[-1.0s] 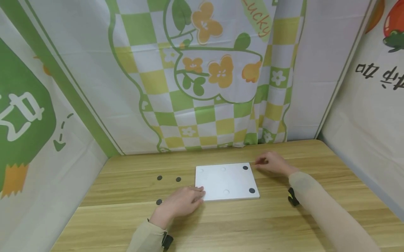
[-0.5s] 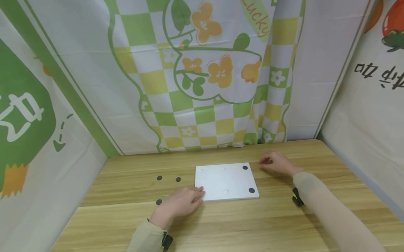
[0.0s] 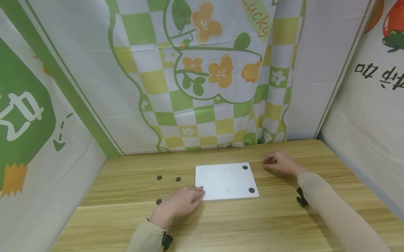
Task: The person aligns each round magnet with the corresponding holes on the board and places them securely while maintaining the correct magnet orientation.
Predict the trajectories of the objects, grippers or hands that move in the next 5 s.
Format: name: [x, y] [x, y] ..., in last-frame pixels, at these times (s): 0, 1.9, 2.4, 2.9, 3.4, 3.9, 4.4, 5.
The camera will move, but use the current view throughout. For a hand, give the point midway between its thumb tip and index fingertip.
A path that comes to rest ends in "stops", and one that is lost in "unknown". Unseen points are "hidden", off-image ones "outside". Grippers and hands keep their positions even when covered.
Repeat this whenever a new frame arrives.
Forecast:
right hand: [256, 164] [267, 163] [269, 163] stops

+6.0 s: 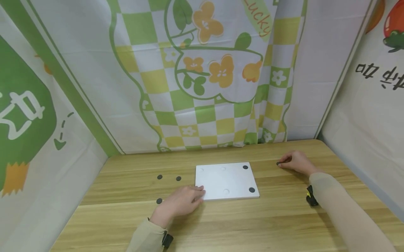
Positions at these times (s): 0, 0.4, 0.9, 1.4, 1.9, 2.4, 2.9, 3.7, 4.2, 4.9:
round black magnet: [278, 163] [278, 163] [278, 163] [278, 163] [279, 164] [278, 163] [275, 163] [269, 163] [264, 164] [256, 164]
right hand: [272, 163] [271, 163] [272, 163] [272, 163] [273, 163] [272, 163] [269, 163] [263, 164] [258, 164] [250, 165]

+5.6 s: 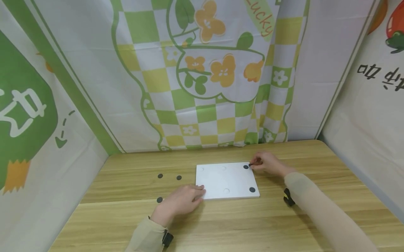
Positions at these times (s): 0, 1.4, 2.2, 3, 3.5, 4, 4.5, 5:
round black magnet: [251, 165] [239, 165] [233, 165] [229, 165] [226, 165] [224, 166] stops
right hand: [244, 165] [234, 164] [229, 165] [224, 165] [221, 166] stops

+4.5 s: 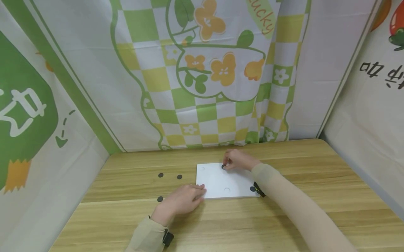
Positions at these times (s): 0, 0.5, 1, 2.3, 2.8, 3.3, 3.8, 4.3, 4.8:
right hand: [219, 166] [219, 166] [219, 166] [227, 167] [230, 172] [233, 176] [236, 183] [239, 186] [240, 188]

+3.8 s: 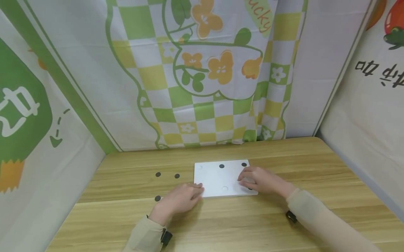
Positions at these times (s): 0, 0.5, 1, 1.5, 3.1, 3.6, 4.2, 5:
right hand: [234, 181] [237, 184] [238, 186] stops

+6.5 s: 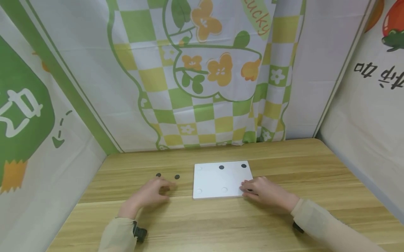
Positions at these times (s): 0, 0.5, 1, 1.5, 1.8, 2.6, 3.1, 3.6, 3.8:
left hand: [168, 190] [162, 192] [159, 193] [155, 196] stops

